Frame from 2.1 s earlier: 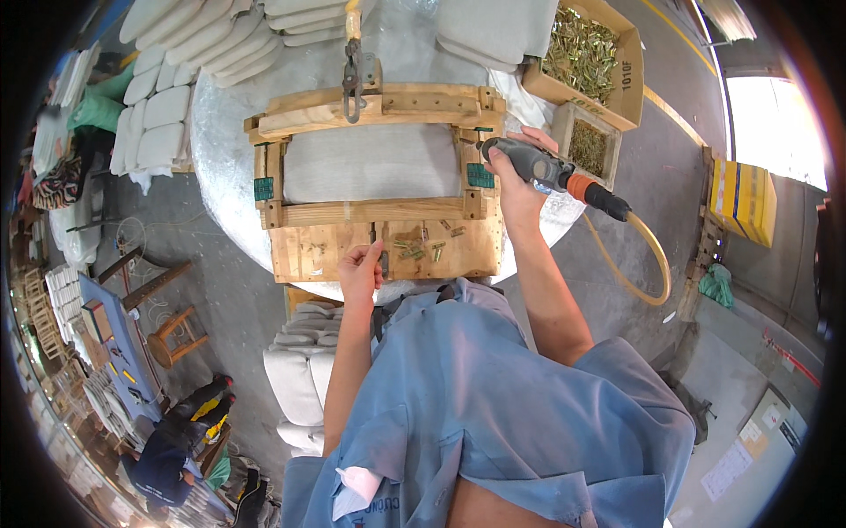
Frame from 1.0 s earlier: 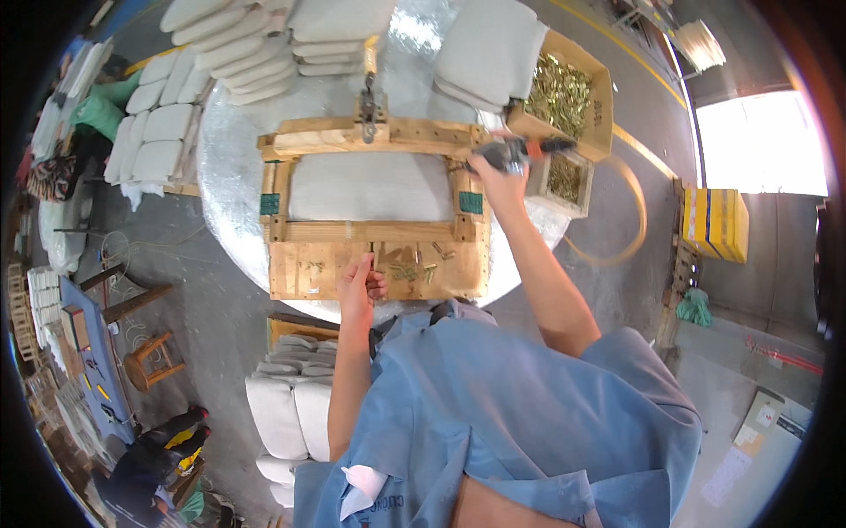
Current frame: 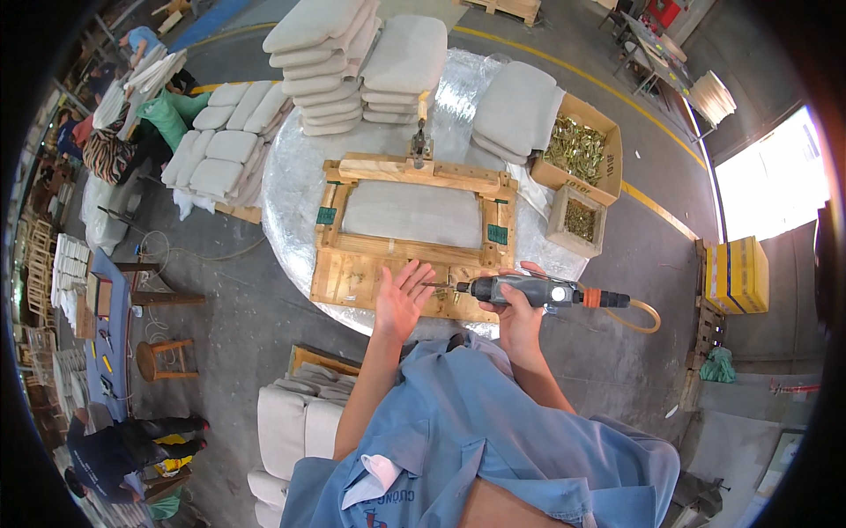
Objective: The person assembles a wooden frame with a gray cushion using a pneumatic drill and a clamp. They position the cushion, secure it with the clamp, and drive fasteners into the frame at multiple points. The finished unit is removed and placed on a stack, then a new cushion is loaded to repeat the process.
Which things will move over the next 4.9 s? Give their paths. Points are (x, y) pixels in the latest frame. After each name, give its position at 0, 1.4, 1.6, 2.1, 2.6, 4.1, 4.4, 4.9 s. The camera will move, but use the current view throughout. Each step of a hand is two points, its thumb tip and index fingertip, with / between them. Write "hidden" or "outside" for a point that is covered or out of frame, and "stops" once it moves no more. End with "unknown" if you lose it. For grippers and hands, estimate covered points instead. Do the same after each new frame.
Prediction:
pneumatic screwdriver with orange collar: (535, 292) (496, 277) (461, 238) (396, 187) (383, 180) (361, 175) (362, 176) (363, 143)
left hand: (383, 267)/(417, 262) (358, 276)/(370, 285) (343, 223)/(344, 226) (358, 217)/(359, 204) (358, 222)/(361, 211) (363, 217)/(362, 211) (363, 217)/(362, 210) (358, 221)/(361, 209)
right hand: (503, 286)/(523, 260) (462, 273)/(487, 249) (423, 231)/(453, 204) (362, 186)/(389, 165) (354, 183)/(374, 160) (338, 181)/(348, 160) (339, 183)/(352, 160) (339, 161)/(352, 140)

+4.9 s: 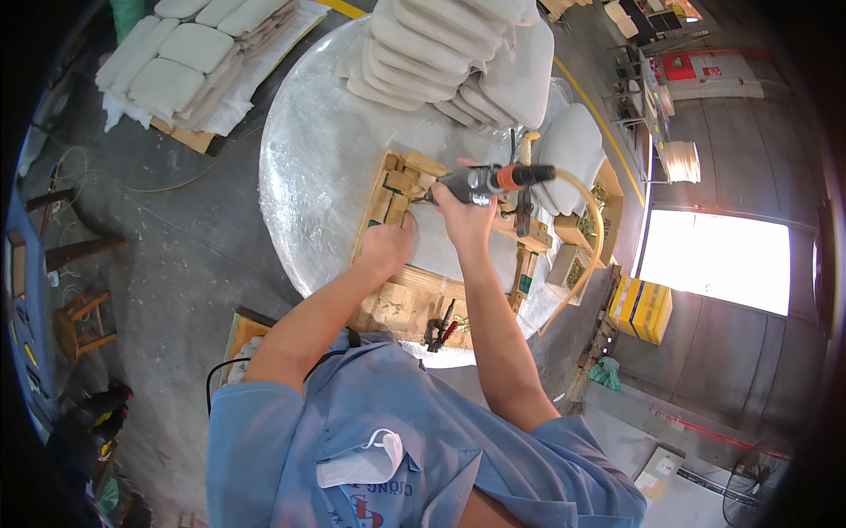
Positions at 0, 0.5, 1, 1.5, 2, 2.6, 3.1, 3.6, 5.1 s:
pneumatic screwdriver with orange collar: (478, 183) (462, 174) (498, 269) (503, 333) (507, 339) (511, 343) (517, 347) (524, 341) (489, 214)
left hand: (402, 238)/(403, 219) (401, 239)/(402, 221) (377, 222)/(383, 225) (366, 234)/(396, 241) (374, 242)/(402, 248) (377, 245)/(399, 249) (382, 275)/(387, 278) (388, 260)/(391, 262) (400, 220)/(369, 207)
right hand: (437, 187)/(459, 165) (422, 186)/(441, 163) (459, 254)/(487, 232) (467, 312)/(496, 287) (473, 320)/(502, 293) (478, 324)/(506, 299) (488, 329)/(514, 305) (498, 322)/(520, 302) (442, 204)/(466, 183)

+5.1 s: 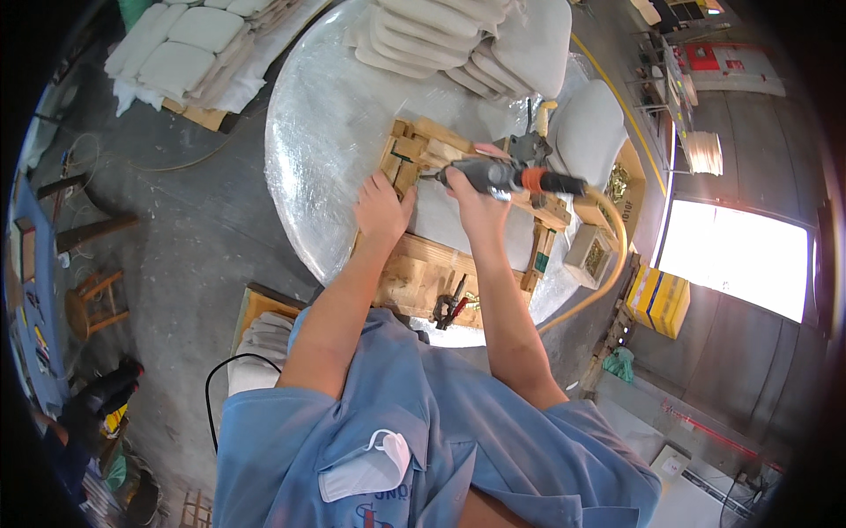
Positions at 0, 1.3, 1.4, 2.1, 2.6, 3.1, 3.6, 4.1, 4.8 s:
pneumatic screwdriver with orange collar: (500, 178) (545, 330) (553, 346) (544, 286) (537, 259) (551, 269) stops
toggle clamp with yellow handle: (535, 143) (535, 143) (535, 143) (535, 143) (535, 143) (535, 143) (515, 150) stops
left hand: (411, 190)/(379, 176) (407, 187)/(375, 174) (405, 185)/(372, 172) (396, 183)/(357, 171) (390, 190)/(352, 177) (391, 188)/(354, 174) (397, 190)/(358, 180) stops
right hand: (452, 170)/(478, 148) (543, 314)/(556, 308) (556, 327)/(564, 324) (561, 287)/(556, 277) (551, 263)/(538, 248) (561, 241)/(554, 236) (522, 104)/(517, 102) (510, 94)/(511, 99) (533, 88)/(535, 95)

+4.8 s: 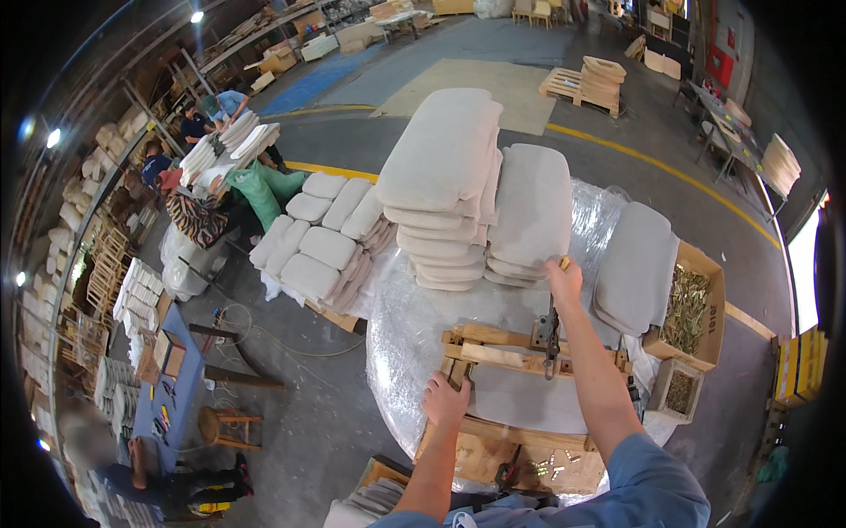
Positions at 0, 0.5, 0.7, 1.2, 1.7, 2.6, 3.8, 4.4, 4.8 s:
left hand: (466, 380)/(435, 376) (468, 380)/(438, 376) (467, 380)/(439, 377) (466, 380)/(437, 375) (470, 381)/(442, 373) (467, 379)/(439, 371) (467, 380)/(440, 368) (466, 396)/(457, 371) (465, 399)/(459, 374)
right hand: (548, 262)/(554, 267) (565, 252)/(563, 275) (564, 266)/(564, 289) (555, 379)/(551, 375) (518, 446)/(516, 447) (507, 476)/(505, 478) (510, 440)/(518, 427) (504, 447)/(514, 437) (511, 440)/(530, 428)

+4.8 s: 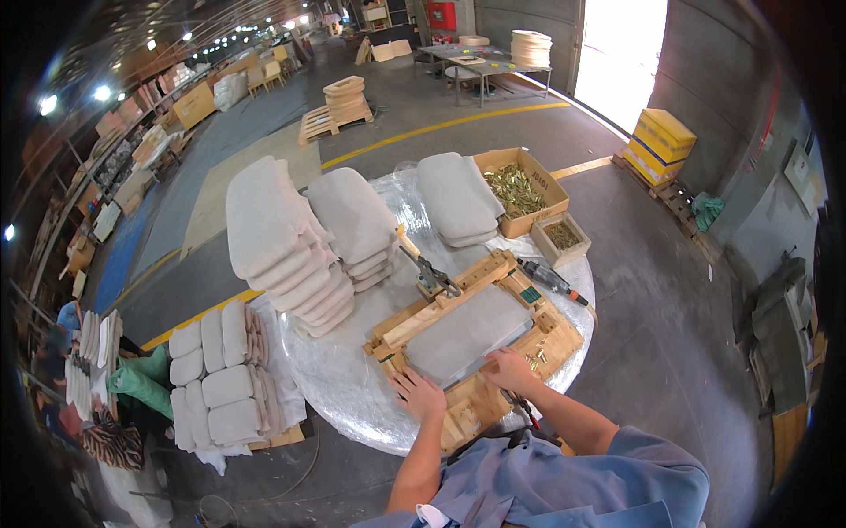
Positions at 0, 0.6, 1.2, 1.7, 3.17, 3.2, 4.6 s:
gray cushion: (469, 335) (470, 338) (470, 337) (472, 332) (465, 337) (466, 337) (433, 422)
hinged wooden jig frame: (444, 305) (447, 306) (445, 304) (447, 305) (467, 275) stops
left hand: (426, 379)/(403, 368) (431, 384)/(406, 371) (441, 395)/(410, 373) (448, 391)/(422, 356) (455, 399)/(433, 362) (457, 398)/(433, 364) (423, 397)/(443, 389)
right hand: (487, 371)/(490, 352) (495, 321)/(496, 337) (497, 333)/(497, 338) (497, 337)/(497, 343) (521, 334)/(525, 332) (521, 326)/(528, 323) (475, 486)/(449, 492)

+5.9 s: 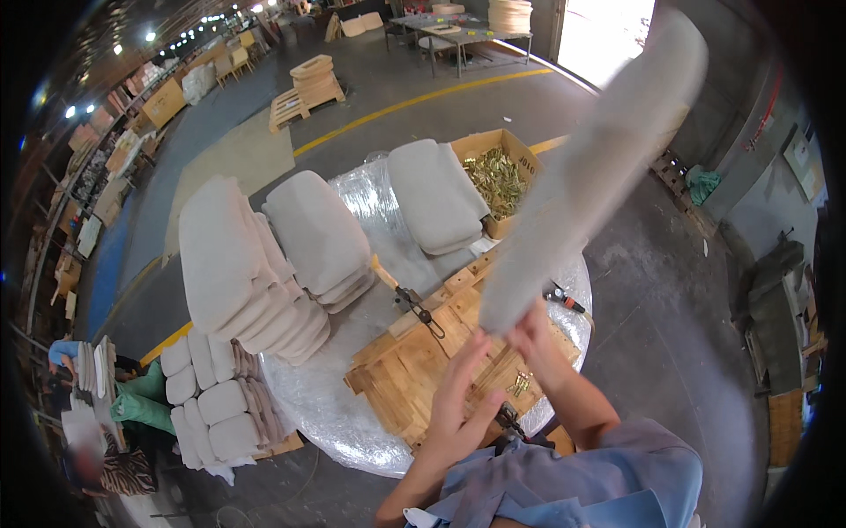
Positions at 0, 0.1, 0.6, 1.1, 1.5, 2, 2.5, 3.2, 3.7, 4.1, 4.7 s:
gray cushion: (601, 165) (537, 128) (432, 180) stops
gray cushion: (317, 231) (317, 231) (317, 231) (317, 231) (313, 228) (316, 207) (361, 236) (511, 394) (503, 377) (469, 349) (453, 349)
left hand: (499, 388)/(491, 344) (489, 392)/(484, 360) (409, 414)/(408, 408) (356, 352)/(366, 346) (313, 267)/(330, 275) (320, 213)/(325, 221) (328, 336)/(314, 310) (443, 472)/(406, 441) (424, 436)/(408, 405) (407, 437)/(403, 427) (483, 413)/(481, 403)
right hand: (533, 277)/(498, 270) (524, 225)/(490, 221) (454, 209)/(460, 218) (486, 342)/(486, 337) (534, 423)/(534, 422) (520, 433)/(521, 432) (537, 352)/(524, 350) (549, 367)/(518, 363) (548, 350)/(523, 342) (553, 324)/(533, 315) (524, 312)/(512, 322)

